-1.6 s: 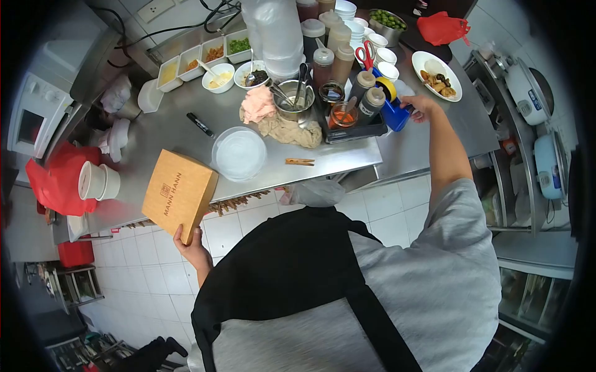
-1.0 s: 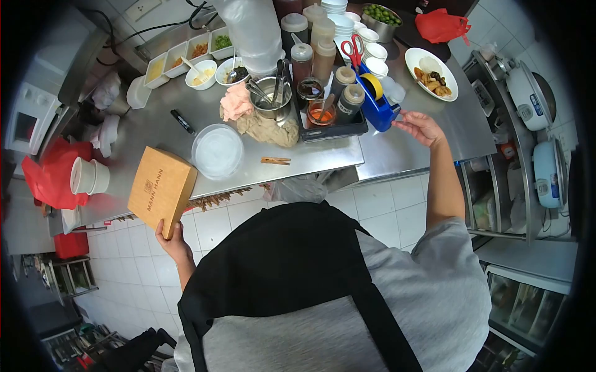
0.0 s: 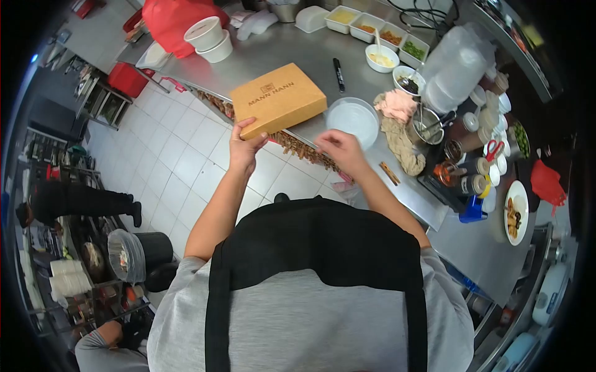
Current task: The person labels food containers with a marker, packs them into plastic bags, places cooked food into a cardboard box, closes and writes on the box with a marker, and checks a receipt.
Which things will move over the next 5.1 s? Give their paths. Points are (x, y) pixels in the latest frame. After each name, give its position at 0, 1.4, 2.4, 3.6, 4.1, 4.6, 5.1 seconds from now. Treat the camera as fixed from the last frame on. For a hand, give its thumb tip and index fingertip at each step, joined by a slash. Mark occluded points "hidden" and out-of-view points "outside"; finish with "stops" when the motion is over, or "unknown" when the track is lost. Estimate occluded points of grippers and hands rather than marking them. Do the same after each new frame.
brown Mann Hann cardboard box: (277, 100) (267, 99) (273, 98) (280, 102) (272, 99) (265, 97) (262, 95)
right hand: (322, 142)/(320, 143) (281, 119)/(289, 114) (508, 153)/(512, 155) (476, 225)/(475, 223) (409, 178)/(407, 177) (281, 124)/(282, 132) (271, 114)/(279, 121)

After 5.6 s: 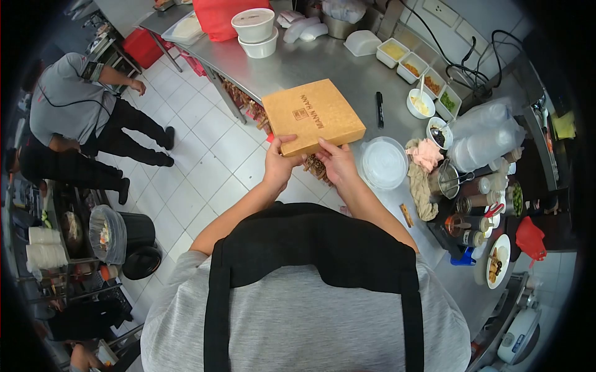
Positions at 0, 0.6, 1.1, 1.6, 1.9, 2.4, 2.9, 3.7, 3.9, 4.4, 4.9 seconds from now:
brown Mann Hann cardboard box: (313, 116) (312, 133) (326, 121) (331, 126) (332, 128) (330, 128) (333, 120) (328, 120) (327, 121) (325, 117) (323, 116)
left hand: (305, 157)/(296, 138) (279, 145)/(280, 144) (309, 153)/(313, 156) (307, 143)/(297, 121) (314, 158)/(304, 129) (311, 153)/(303, 129) (313, 155)/(302, 129) (310, 143)/(302, 132) (308, 138)/(300, 133) (309, 135)/(299, 129) (309, 134)/(298, 128)
right hand: (322, 139)/(329, 134) (345, 121)/(349, 107) (509, 187)/(513, 181) (475, 251)/(468, 257) (480, 264)/(475, 265) (465, 270)/(463, 267) (483, 267)/(479, 262) (338, 147)/(334, 156) (336, 148)/(333, 157) (335, 143)/(336, 154) (336, 142)/(344, 141)

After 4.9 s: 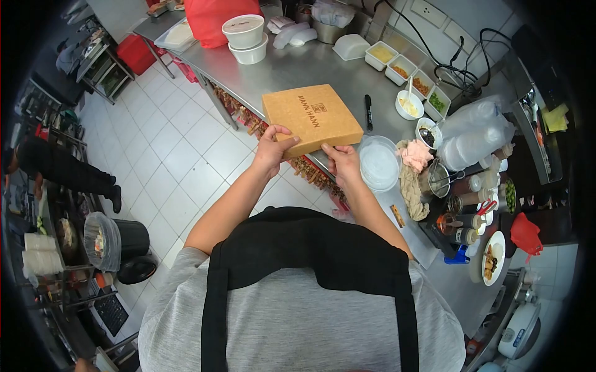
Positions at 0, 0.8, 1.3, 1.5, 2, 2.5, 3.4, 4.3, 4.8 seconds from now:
brown Mann Hann cardboard box: (312, 120) (318, 109) (330, 109) (328, 104) (328, 112) stops
black marker: (369, 112) (369, 112) (389, 99) (357, 111) (357, 84) (352, 54) (334, 76) (341, 78) (342, 78)
black marker cap: hidden hidden hidden hidden (330, 98) (280, 92) (284, 97) stops
left hand: (298, 138)/(287, 132) (307, 147)/(299, 139) (310, 137)/(314, 106) (319, 124)/(322, 93) (330, 101)/(328, 101) (280, 95)/(280, 104) (286, 100)/(280, 98) stops
right hand: (324, 146)/(333, 144) (361, 129)/(366, 121) (383, 107)/(382, 100) (362, 107)/(360, 103) (357, 56)/(345, 68) (360, 38)/(348, 45) (326, 63)/(327, 71) (333, 66)/(334, 74) (336, 65)/(337, 73)

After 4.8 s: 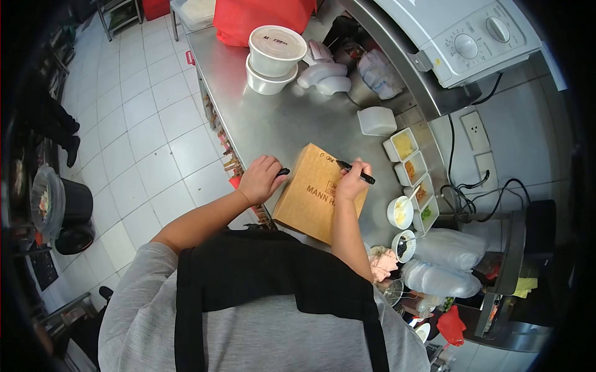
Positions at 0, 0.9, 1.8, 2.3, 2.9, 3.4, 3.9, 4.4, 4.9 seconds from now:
brown Mann Hann cardboard box: (319, 193) (319, 193) (319, 193) (323, 196) (318, 155) stops
black marker: (356, 172) (320, 170) (280, 259) (343, 247) (348, 224) (360, 239) (363, 242) (374, 230) (374, 213)
black marker cap: (283, 172) (268, 177) hidden hidden hidden hidden hidden hidden hidden
left hand: (285, 178)/(278, 171) (271, 187)/(271, 174) (265, 269)/(258, 256) (284, 226)/(306, 212) (315, 100)/(314, 75) (341, 63)/(342, 46) (350, 64)/(355, 53) (348, 63)/(356, 53) (273, 165)/(276, 147)
right hand: (359, 157)/(354, 167) (316, 153)/(314, 167) (269, 274)/(277, 261) (336, 260)/(338, 254) (347, 229)/(344, 226) (359, 237)/(357, 233) (363, 238)/(362, 234) (383, 241)/(387, 239) (330, 203)/(341, 194)

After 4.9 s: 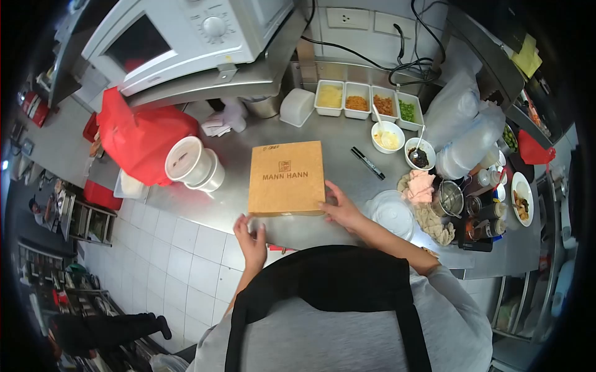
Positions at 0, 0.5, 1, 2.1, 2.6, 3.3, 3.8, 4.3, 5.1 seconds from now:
brown Mann Hann cardboard box: (287, 178) (259, 169) stops
short white order slip: hidden hidden hidden hidden hidden hidden (407, 304) (179, 184) hidden
left hand: (261, 224)/(250, 213) (234, 276)/(223, 266) (254, 286)/(249, 277) (409, 226)/(408, 224) (360, 297)/(358, 299) (367, 319)/(363, 313) (391, 310)/(392, 297) (174, 189)/(167, 181) (223, 103)/(216, 103)
right hand: (321, 202)/(325, 185) (289, 177)/(297, 160) (305, 239)/(304, 223) (443, 240)/(428, 233) unknown

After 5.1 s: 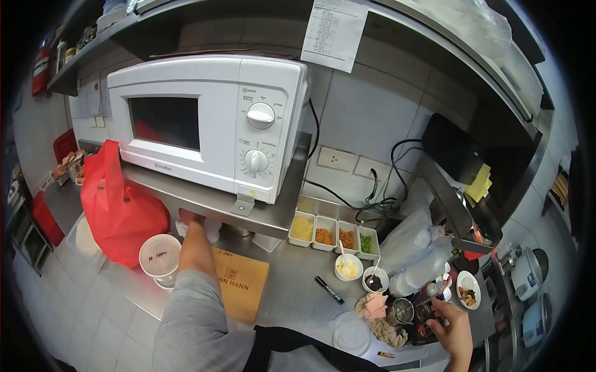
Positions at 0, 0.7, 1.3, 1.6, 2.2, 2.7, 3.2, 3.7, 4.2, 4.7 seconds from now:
long printed receipt: (333, 35) (333, 35) (332, 31) (363, 40) (454, 81) (450, 87) stops
left hand: (202, 207)/(194, 204) (217, 216)/(194, 211) (201, 362)/(193, 351) (201, 354)/(194, 340) (210, 348)/(203, 333) (211, 352)/(204, 337) (267, 371)/(265, 359) outside outside (285, 360)/(273, 352)
right hand: (429, 327)/(436, 302) (419, 241)/(407, 208) (340, 18)/(337, 5) (377, 34)/(374, 16) (467, 71)/(465, 57) (526, 135)/(526, 120) (468, 190)/(467, 179) (467, 184)/(464, 180) (467, 188)/(464, 184) (465, 191)/(466, 181)

